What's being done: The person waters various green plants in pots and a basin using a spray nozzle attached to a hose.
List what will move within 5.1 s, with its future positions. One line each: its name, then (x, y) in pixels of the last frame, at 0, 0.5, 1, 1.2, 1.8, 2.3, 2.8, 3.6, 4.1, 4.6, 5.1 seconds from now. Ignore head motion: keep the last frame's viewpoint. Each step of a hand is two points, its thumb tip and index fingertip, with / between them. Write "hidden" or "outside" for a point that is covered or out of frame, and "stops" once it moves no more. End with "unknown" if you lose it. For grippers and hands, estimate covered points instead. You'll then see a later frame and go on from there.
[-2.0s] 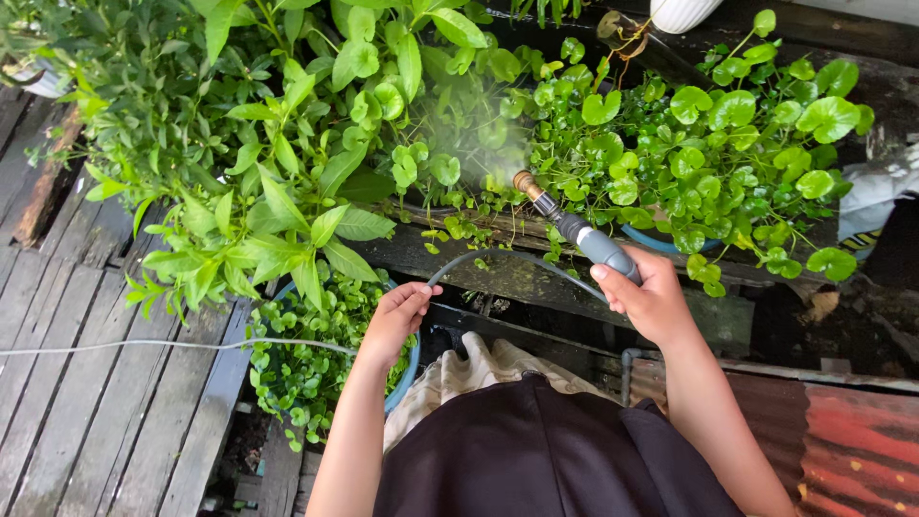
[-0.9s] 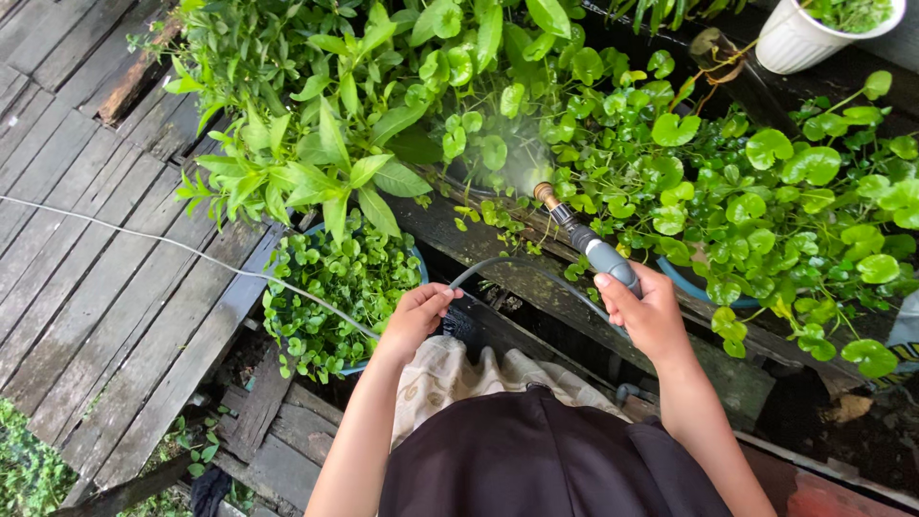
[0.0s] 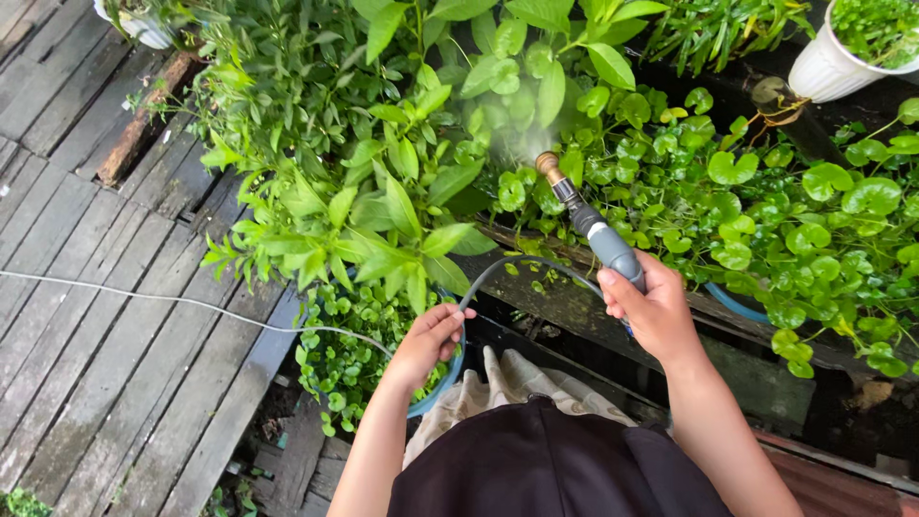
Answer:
gray spray nozzle with brass tip: (593, 227) (641, 178) (574, 215) (604, 199) (615, 204) (597, 238) (601, 241) (597, 249) (623, 240) (660, 237) (627, 254)
thin gray hose: (464, 303) (440, 270) (455, 270) (460, 271) (469, 262) (475, 271) (470, 276) (473, 272) (472, 273) (474, 273) (481, 279)
left hand: (459, 316)/(471, 317) (436, 279)/(450, 281) (450, 278)/(462, 282) (456, 278)/(468, 282) (464, 269)/(477, 274) (472, 276)/(484, 282) (468, 282)/(480, 287) (470, 278)/(482, 281) (471, 279)/(482, 282) (471, 281)/(483, 284) (478, 284)/(490, 288)
right hand: (606, 275)/(603, 276) (640, 221)/(632, 234) (585, 249)/(586, 256) (611, 231)/(614, 248) (627, 237)/(625, 245) (611, 273)/(609, 278) (614, 273)/(612, 281) (611, 286)/(615, 296) (635, 271)/(632, 283) (665, 262)/(658, 275) (640, 280)/(637, 292)

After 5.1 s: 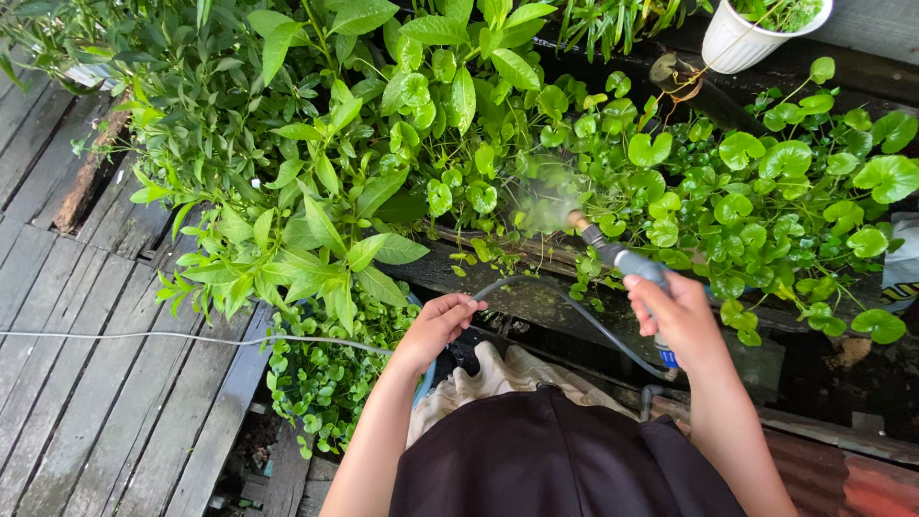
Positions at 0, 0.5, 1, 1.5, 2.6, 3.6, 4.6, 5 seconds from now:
gray spray nozzle with brass tip: (617, 257) (609, 248) (688, 198) (691, 196) (644, 220) (658, 225) stops
thin gray hose: (475, 299) (472, 292) (458, 287) (457, 287) (454, 282) (451, 278) stops
left hand: (473, 305)/(486, 307) (469, 301)/(482, 301) (456, 294)/(469, 294) (456, 293)/(468, 293) (455, 290)/(467, 291) (453, 288)/(466, 286) stops
right hand: (634, 282)/(633, 294) (626, 286)/(627, 295) (692, 242)/(682, 252) (695, 239)/(682, 251) (664, 276)/(653, 274) (683, 290)/(665, 277) stops

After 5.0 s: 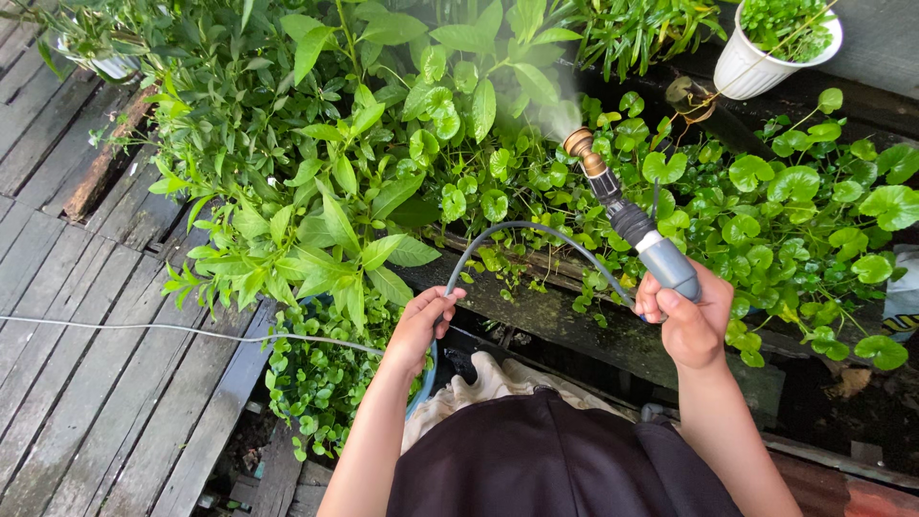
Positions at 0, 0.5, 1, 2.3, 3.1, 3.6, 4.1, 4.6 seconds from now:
gray spray nozzle with brass tip: (643, 236) (643, 229) (622, 194) (834, 248) outside outside outside outside
thin gray hose: (449, 287) (453, 281) (458, 276) (496, 285) (568, 270) (553, 275) (534, 245) (576, 223)
left hand: (451, 297)/(464, 296) (455, 290)/(467, 289) (455, 286)/(470, 280) (489, 294)/(504, 293) (565, 281)/(578, 279) (551, 285)/(557, 275) (547, 253)/(529, 261) (583, 233)/(592, 212)
right hand: (668, 295)/(651, 286) (663, 284)/(650, 280) (626, 233)/(622, 241) (824, 274)/(797, 283) outside outside outside outside

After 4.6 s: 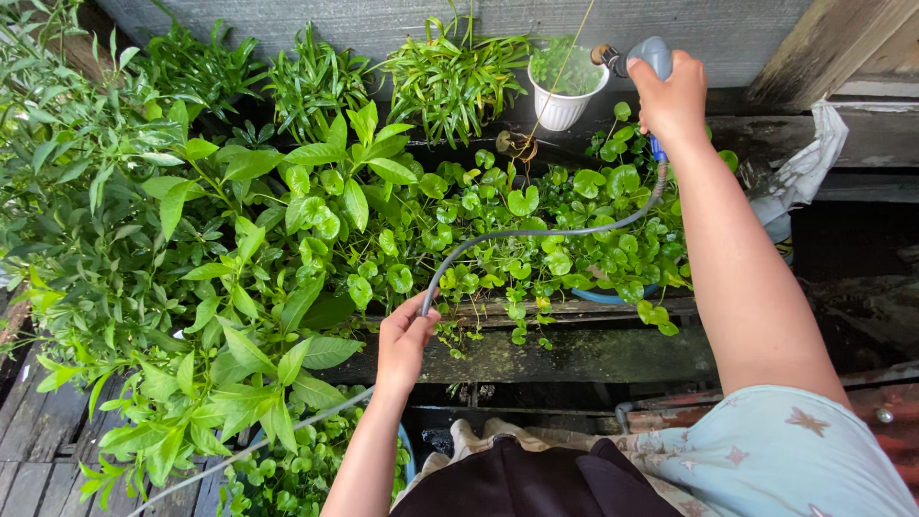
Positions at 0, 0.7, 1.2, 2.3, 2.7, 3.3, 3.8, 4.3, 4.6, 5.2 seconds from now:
gray spray nozzle with brass tip: (638, 60) (638, 71) (648, 77) (489, 104) (491, 97) (501, 79) (520, 66) (497, 113) (507, 115) (493, 246)
thin gray hose: (425, 309) (434, 339) (425, 349) (369, 380) (367, 384) (367, 384) (367, 389) (368, 392) (370, 392) (370, 409)
left hand: (434, 315)/(437, 293) (441, 345)/(442, 323) (430, 357)/(436, 338) (373, 388)/(378, 365) (372, 392)/(377, 369) (370, 392)/(376, 369) (371, 397)/(376, 373) (371, 399)/(376, 378) (372, 400)/(377, 378) (372, 419)/(379, 397)
right hand: (632, 60)/(645, 75) (635, 70)/(645, 84) (648, 75)/(657, 95) (490, 111)/(500, 120) (492, 99)/(508, 112) (503, 89)/(518, 96) (521, 78)/(531, 85) (496, 119)/(511, 127) (505, 120)/(520, 128) (501, 261)/(507, 255)

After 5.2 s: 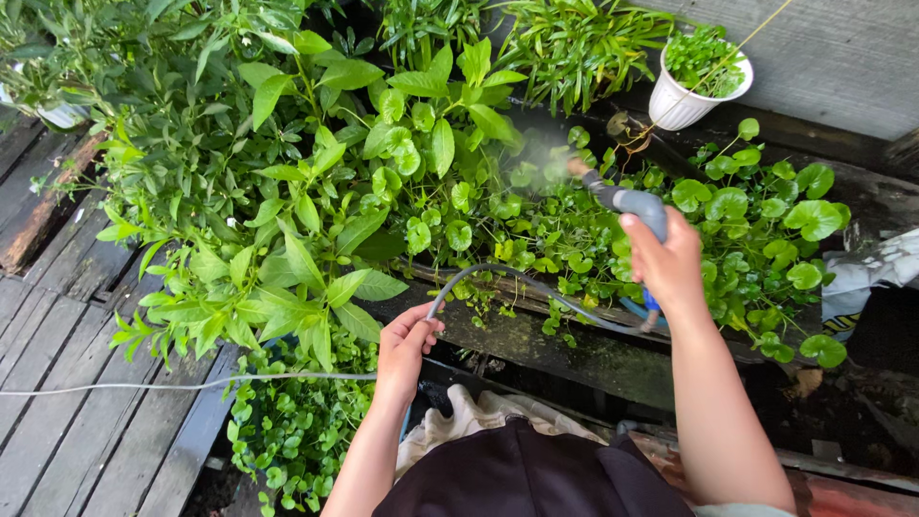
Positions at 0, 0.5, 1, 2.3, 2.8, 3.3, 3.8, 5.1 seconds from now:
gray spray nozzle with brass tip: (622, 201) (597, 268) (587, 277) (545, 287) (520, 269) (553, 217) (529, 231) (527, 204)
thin gray hose: (431, 312) (429, 329) (417, 341) (402, 340) (387, 346) (376, 339) (369, 340) (383, 336)
left hand: (431, 321)/(442, 304) (431, 335)/(442, 320) (418, 347)/(428, 333) (406, 345)/(414, 331) (391, 352)/(395, 335) (373, 349)/(387, 334) (366, 349)/(380, 334) (380, 347)/(394, 333)
right hand: (626, 219)/(630, 216) (610, 300)/(618, 297) (598, 311)/(605, 308) (560, 326)/(576, 321) (541, 309)/(558, 304) (565, 266)/(582, 260) (545, 281)/(559, 268) (543, 241)/(555, 232)

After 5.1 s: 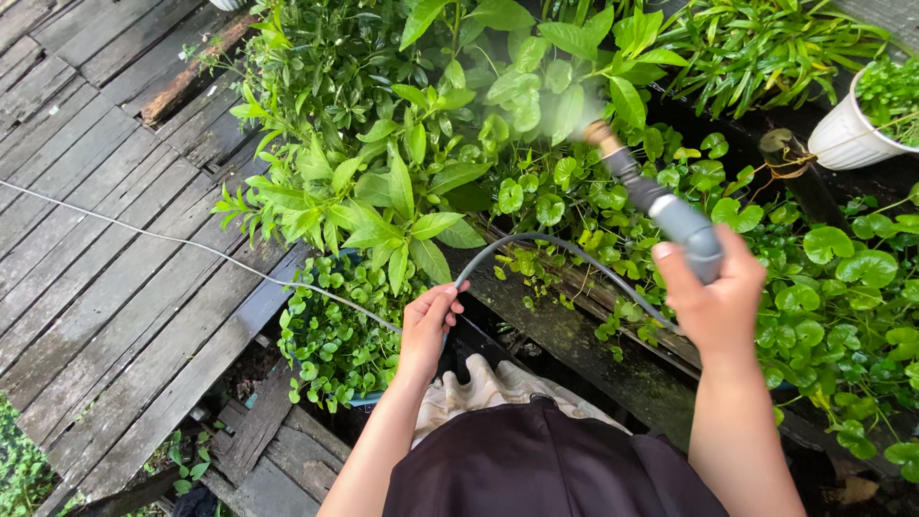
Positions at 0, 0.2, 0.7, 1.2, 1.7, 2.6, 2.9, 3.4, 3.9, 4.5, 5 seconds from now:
gray spray nozzle with brass tip: (661, 207) (735, 188) (781, 195) (751, 201) (733, 187) (657, 135) (500, 154) outside outside outside outside
thin gray hose: (457, 283) (459, 282) (466, 279) (458, 296) (449, 308) (374, 340) (336, 332) (305, 292) (297, 271) stops
left hand: (451, 291)/(467, 285) (454, 290)/(470, 283) (460, 288)/(475, 282) (451, 305)/(467, 298) (443, 317)/(458, 309) (367, 353)/(383, 341) (330, 344)/(347, 331) (298, 304)/(318, 291) (292, 280)/(311, 265) stops
right hand: (662, 249)/(678, 245) (722, 230)/(739, 234) (762, 239)/(773, 241) (737, 244)/(753, 243) (719, 236)/(733, 247) (648, 189)/(663, 192) (521, 197)/(530, 176) (471, 1)/outside outside outside outside

